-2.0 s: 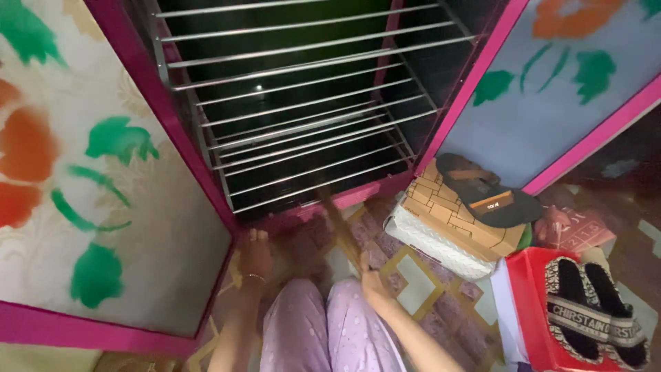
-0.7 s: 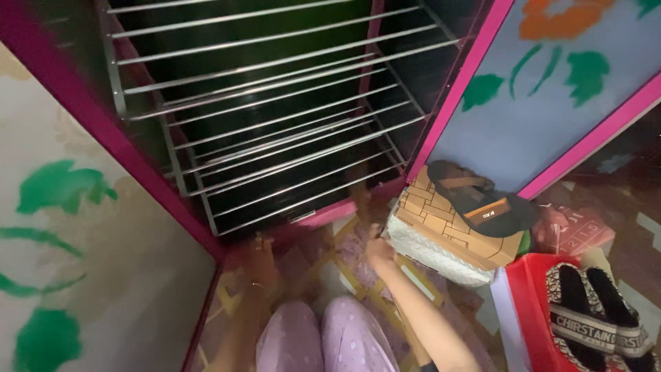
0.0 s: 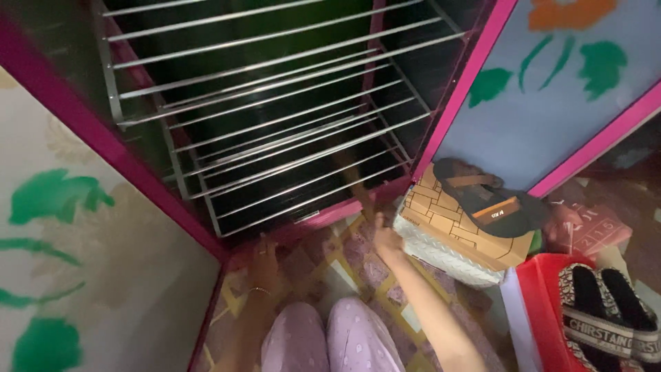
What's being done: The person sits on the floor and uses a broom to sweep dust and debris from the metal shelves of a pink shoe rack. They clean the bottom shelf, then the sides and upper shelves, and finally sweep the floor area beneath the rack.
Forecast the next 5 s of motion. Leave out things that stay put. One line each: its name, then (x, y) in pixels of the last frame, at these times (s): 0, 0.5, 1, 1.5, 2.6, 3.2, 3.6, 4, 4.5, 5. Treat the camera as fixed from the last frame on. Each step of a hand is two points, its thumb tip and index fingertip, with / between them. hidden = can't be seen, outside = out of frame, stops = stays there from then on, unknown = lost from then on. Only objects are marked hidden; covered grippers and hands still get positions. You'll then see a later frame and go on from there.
brown stick broom: (382, 236) (353, 254) (319, 267) (318, 271) (348, 296) (363, 288) (338, 308) (367, 297) (372, 297) (394, 289)
left hand: (274, 261)/(274, 242) (279, 263)/(278, 241) (262, 255)/(261, 245) (242, 281)/(239, 256) (258, 291)/(258, 269) (266, 289)/(268, 269) (283, 287)/(283, 268) (278, 277)/(277, 259) stops
right hand: (376, 223)/(384, 213) (350, 250)/(342, 234) (313, 257)/(316, 248) (315, 273)/(317, 249) (346, 297)/(336, 273) (354, 280)/(356, 263) (341, 307)/(334, 283) (366, 290)/(365, 272) (374, 290)/(372, 276) (394, 265)/(391, 281)

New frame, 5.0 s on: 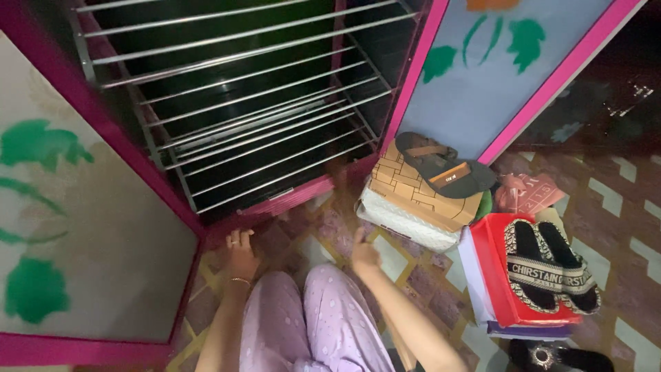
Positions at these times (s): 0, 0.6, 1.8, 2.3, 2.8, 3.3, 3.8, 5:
brown stick broom: (362, 253) (367, 251) (428, 247) (452, 179) (540, 109) (596, 73) (633, 144) outside
left hand: (250, 251)/(250, 232) (258, 250)/(254, 231) (411, 197)/(409, 198) (435, 119)/(430, 113) (456, 51)/(418, 36) (339, 44)/(312, 23) (330, 58)/(311, 39) (260, 42)/(236, 24)
right hand: (360, 232)/(359, 248) (368, 250)/(370, 229) (467, 315)/(464, 266) (495, 259)/(497, 206) (545, 147)/(563, 85) (590, 53)/outside (638, 145)/(657, 95) outside

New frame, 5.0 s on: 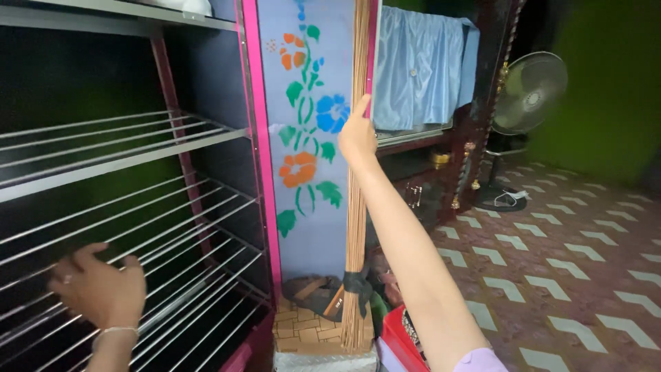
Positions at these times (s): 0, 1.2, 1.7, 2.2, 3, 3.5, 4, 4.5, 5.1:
brown stick broom: (359, 145) (362, 259) (363, 294) (366, 274) (385, 237) (375, 227) (374, 195) (368, 160) (376, 179)
left hand: (122, 263)/(95, 260) (261, 358)/(253, 348) (285, 362)/(275, 351) (255, 264)/(251, 238) (256, 203)/(260, 176) (225, 212)/(230, 182) (156, 190)/(159, 147) (235, 139)/(240, 107) (255, 150)/(269, 119)
right hand: (348, 129)/(368, 95) (370, 281)/(372, 250) (375, 320)/(371, 288) (377, 289)/(373, 251) (394, 257)/(396, 227) (383, 251)/(385, 217) (376, 210)/(381, 176) (363, 162)/(373, 123) (370, 183)/(386, 151)

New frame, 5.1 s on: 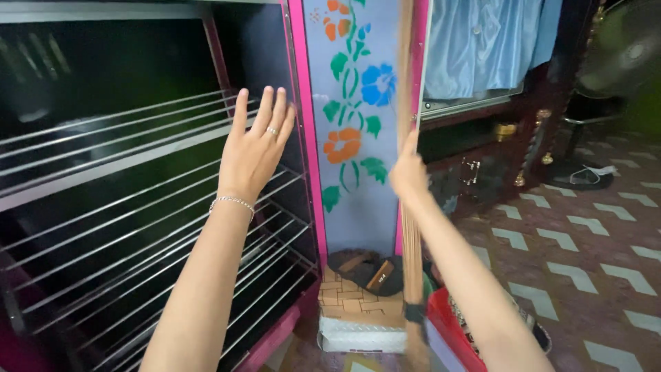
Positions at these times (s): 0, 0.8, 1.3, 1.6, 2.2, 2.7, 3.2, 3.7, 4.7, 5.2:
brown stick broom: (409, 160) (405, 269) (415, 313) (392, 340) (296, 322) (68, 319) outside outside outside outside
left hand: (278, 136)/(291, 103) (283, 202)/(294, 174) (281, 228)/(288, 205) (259, 240)/(268, 216) (38, 237)/(44, 208) outside unknown
right hand: (402, 164)/(421, 129) (409, 284)/(415, 251) (422, 329)/(422, 300) (400, 369)/(399, 324) (312, 352)/(308, 304) (66, 335)/(62, 268) outside outside outside outside

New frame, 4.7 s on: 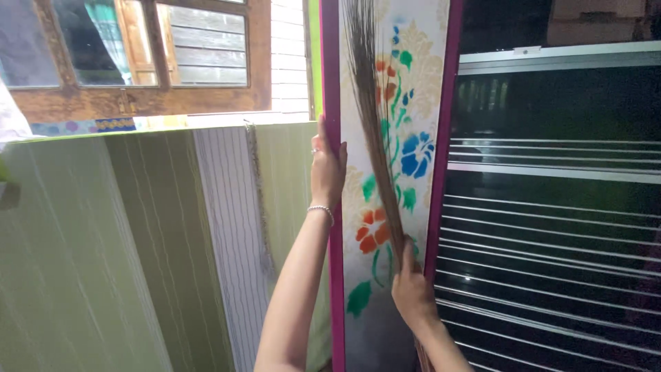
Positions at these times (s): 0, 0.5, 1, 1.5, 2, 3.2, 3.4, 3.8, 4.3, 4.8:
brown stick broom: (401, 253) (429, 309) (436, 337) outside outside outside outside outside outside outside
left hand: (343, 145)/(315, 116) (353, 174)/(321, 146) (342, 204)/(315, 182) (341, 206)/(315, 187) (339, 211)/(322, 193) (449, 298)/(458, 277) (449, 305)/(457, 290) (461, 336)/(472, 324) (492, 366)/(505, 353) outside/(509, 363)
right hand: (399, 274)/(412, 240) (432, 335)/(445, 301) (438, 358)/(452, 320) outside/(457, 348) outside outside outside outside outside outside

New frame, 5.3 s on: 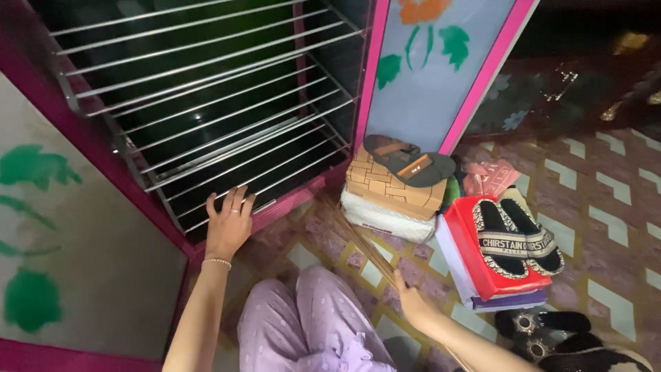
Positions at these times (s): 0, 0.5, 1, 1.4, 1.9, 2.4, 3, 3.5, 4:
brown stick broom: (401, 287) (364, 275) (366, 284) (359, 280) (449, 261) (408, 176) (404, 134) (388, 128) (401, 123)
left hand: (247, 212)/(251, 195) (231, 227)/(231, 207) (224, 229)/(223, 209) (225, 232)/(224, 210) (218, 203)/(214, 179) (191, 154)/(188, 127) (185, 150)/(183, 122) (166, 147)/(161, 117) (155, 138)/(146, 110)
right hand: (411, 298)/(399, 269) (368, 280)/(364, 257) (365, 281)/(365, 265) (371, 286)/(356, 266) (457, 281)/(450, 247) (404, 181)/(404, 147) (373, 108)/(369, 81) (356, 94)/(354, 68) (358, 96)/(347, 72)

